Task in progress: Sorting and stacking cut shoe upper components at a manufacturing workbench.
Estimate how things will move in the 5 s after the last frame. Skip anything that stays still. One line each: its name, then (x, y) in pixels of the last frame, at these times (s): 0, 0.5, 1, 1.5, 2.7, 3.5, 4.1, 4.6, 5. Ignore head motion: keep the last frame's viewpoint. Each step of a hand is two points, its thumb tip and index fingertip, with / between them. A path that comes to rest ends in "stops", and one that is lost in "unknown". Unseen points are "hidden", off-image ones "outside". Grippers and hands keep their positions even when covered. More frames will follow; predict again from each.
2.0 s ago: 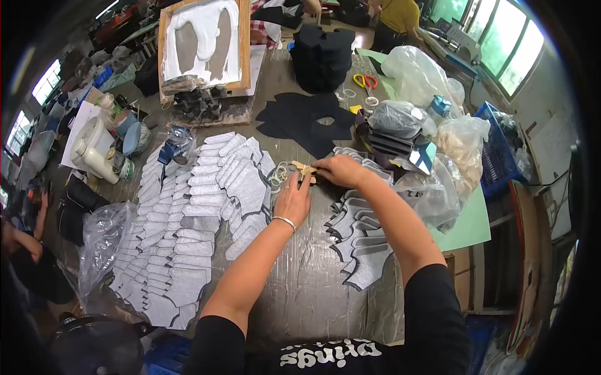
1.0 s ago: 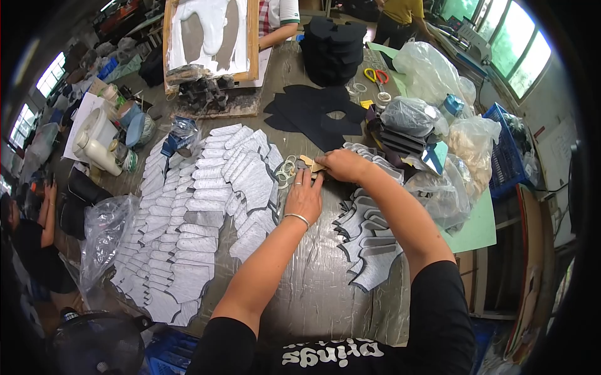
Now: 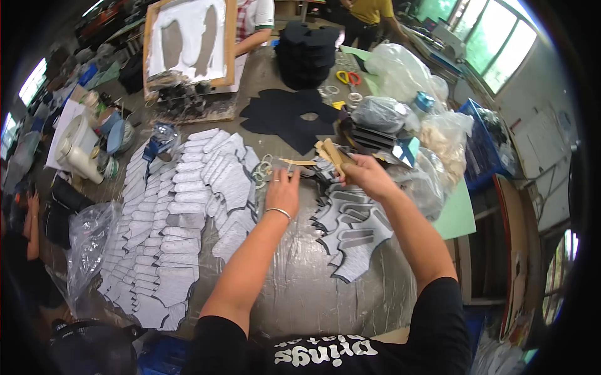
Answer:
bundle of tan and grey adhesive strips: (333, 156) (304, 253) (303, 285) (296, 280) (305, 284) (306, 282) (302, 283) (314, 328) (312, 351)
left hand: (293, 190)/(294, 169) (301, 240)/(309, 239) (290, 268)/(300, 267) (288, 269)/(295, 269) (300, 276)/(310, 269) (302, 274)/(311, 261) (299, 274)/(304, 269) (324, 318)/(332, 302) (329, 337)/(328, 338)
right hand: (342, 166)/(335, 166) (309, 269)/(310, 249) (321, 296)/(329, 282) (314, 289)/(312, 279) (327, 285)/(326, 280) (328, 287)/(326, 283) (321, 290)/(327, 275) (332, 320)/(317, 312) (322, 335)/(303, 319)

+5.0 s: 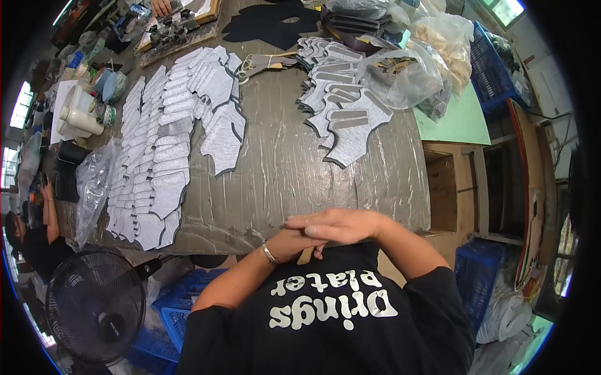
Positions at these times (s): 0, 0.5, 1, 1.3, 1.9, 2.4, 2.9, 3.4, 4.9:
bundle of tan and grey adhesive strips: (306, 253) (300, 223) (302, 218) (300, 217) (303, 219) (301, 218) (300, 217) (298, 222) (307, 204)
left hand: (326, 237)/(327, 239) (319, 229)/(318, 225) (311, 226)/(319, 218) (310, 221)/(317, 213) (312, 226)/(316, 229) (310, 226)/(321, 214) (309, 219)/(316, 222) (308, 218)/(322, 208) (312, 209)/(314, 194)
right hand: (312, 227)/(293, 212) (319, 209)/(319, 195) (312, 219)/(310, 200) (311, 219)/(313, 202) (314, 216)/(313, 205) (315, 218)/(313, 204) (319, 214)/(313, 201) (336, 187)/(335, 183) (318, 195)/(319, 190)

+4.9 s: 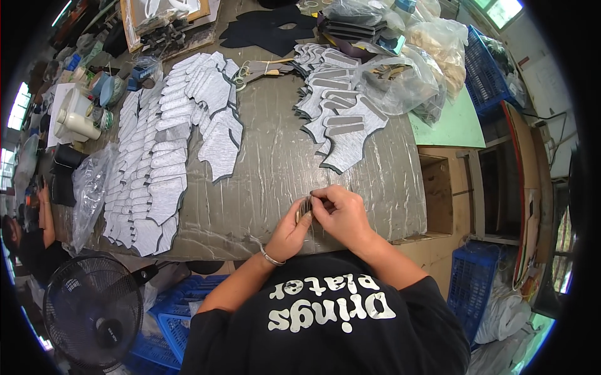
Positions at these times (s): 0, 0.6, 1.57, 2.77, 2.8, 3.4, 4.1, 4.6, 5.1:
bundle of tan and grey adhesive strips: (303, 209) (304, 209) (295, 218) (305, 222) (306, 223) (299, 221) (300, 225) (282, 228) (218, 197)
left hand: (308, 214)/(310, 200) (304, 217)/(304, 192) (294, 205)/(304, 207) (302, 217)/(313, 217) (302, 220)/(314, 220) (299, 211)/(308, 207) (311, 231)/(313, 221) (295, 230)/(300, 235) (229, 194)/(221, 182)
right hand: (315, 200)/(316, 195) (312, 211)/(313, 203) (334, 206)/(328, 205) (331, 222)/(324, 216) (329, 220)/(323, 214) (321, 230)/(315, 222) (298, 231)/(288, 204) (282, 219)/(268, 192) (243, 98)/(244, 78)

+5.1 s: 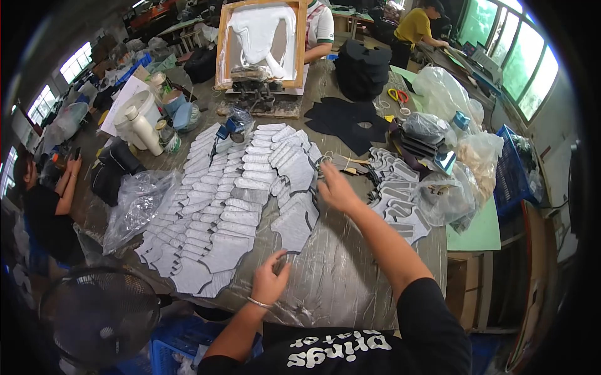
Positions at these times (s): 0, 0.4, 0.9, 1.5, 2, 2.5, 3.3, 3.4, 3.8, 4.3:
bundle of tan and grey adhesive strips: (279, 266) (275, 259) (278, 257) (277, 254) (278, 243) (282, 244) (305, 309) (306, 310) (312, 313) (315, 303)
stack of light grey fabric pieces: (295, 182) (295, 182) (295, 182) (293, 174) (295, 184) (307, 208) (326, 234) stops
light grey fabric shoe piece: (292, 230) (292, 230) (292, 230) (291, 228) (292, 235) (301, 258) (328, 300) (330, 302) (338, 304) (344, 307)
light grey fabric shoe piece: hidden hidden hidden hidden hidden hidden (330, 272) (330, 272) (335, 272) (351, 280)
left hand: (290, 266)/(285, 255) (283, 256)/(282, 247) (286, 253)/(284, 243) (284, 251)/(279, 238) (283, 241)/(276, 225) (287, 245)/(282, 232) (307, 306)/(303, 291) (309, 307)/(306, 292) (317, 315)/(310, 298) (319, 300)/(319, 291)
right hand: (319, 184)/(323, 165) (336, 164)/(338, 149) (335, 158)/(338, 146) (286, 128)/(288, 124) (292, 142)/(296, 142) (308, 157)/(308, 157) (367, 249)/(366, 230) (357, 290)/(359, 270) (356, 292)/(362, 275) (375, 300)/(375, 293)

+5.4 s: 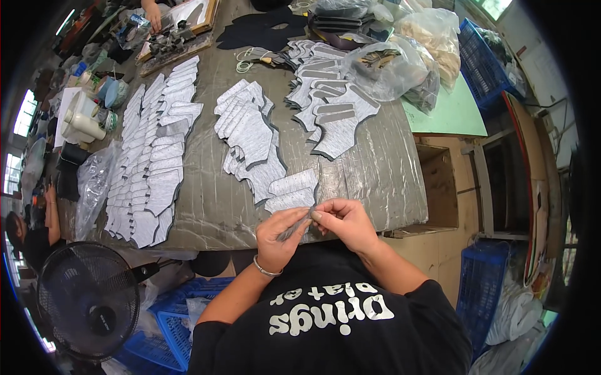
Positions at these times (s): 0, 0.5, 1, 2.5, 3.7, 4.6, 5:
bundle of tan and grey adhesive strips: (292, 228) (297, 225) (295, 226) (263, 229) (287, 246) (256, 237) (267, 227)
light grey fabric shoe piece: (289, 203) (289, 203) (289, 203) (289, 203) (293, 216) (335, 168) (338, 140)
dark grey adhesive strip: hidden hidden hidden (297, 206) (293, 205) (336, 145) (338, 123)
left hand: (305, 225)/(306, 210) (305, 218)/(308, 207) (306, 221)/(309, 209) (266, 227)/(264, 213) (281, 245)/(283, 226) (270, 232)/(268, 221) (279, 221)/(286, 211)
right hand: (315, 214)/(311, 215) (317, 212)/(311, 211) (317, 212)/(314, 213) (316, 203)/(320, 207) (312, 199)/(316, 204) (354, 142)/(354, 132) (298, 214)/(300, 207)

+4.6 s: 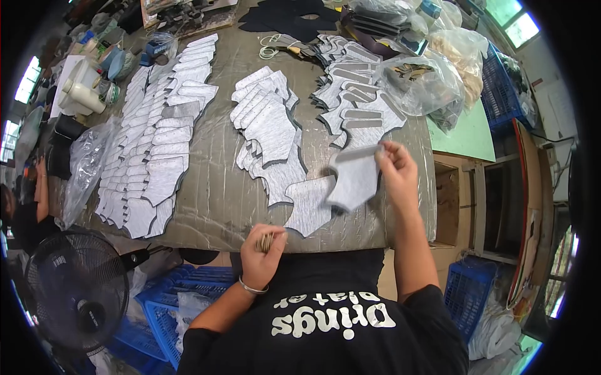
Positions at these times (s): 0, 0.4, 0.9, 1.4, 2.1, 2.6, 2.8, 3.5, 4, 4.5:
bundle of tan and grey adhesive strips: (266, 242) (278, 232) (292, 241) (299, 240) (296, 235) (301, 233) (295, 229) (282, 237) (289, 229) (306, 232)
light grey fabric shoe piece: (355, 177) (363, 150) stops
dark grey adhesive strip: (358, 154) (365, 132) stops
dark grey adhesive strip: hidden hidden hidden hidden hidden hidden (311, 218) (317, 224) (333, 216) (352, 201)
tan backing paper: hidden hidden hidden hidden hidden hidden (316, 218) (432, 198) hidden hidden
left hand: (281, 237)/(280, 226) (291, 227)/(299, 216) (306, 233)/(311, 213) (302, 233)/(308, 205) (304, 232)/(308, 202) (310, 231)/(313, 202) (311, 228)/(315, 203) (307, 225)/(310, 219) (310, 227)/(313, 218) (308, 222)/(312, 205)
right hand: (378, 154)/(379, 143) (316, 223)/(318, 215) (311, 225)/(306, 228) (311, 225)/(306, 222) (311, 222)/(307, 220) (316, 219)/(310, 219) (318, 217)/(315, 221) (437, 200)/(440, 194) (353, 218)/(354, 214) (374, 204)/(371, 208)

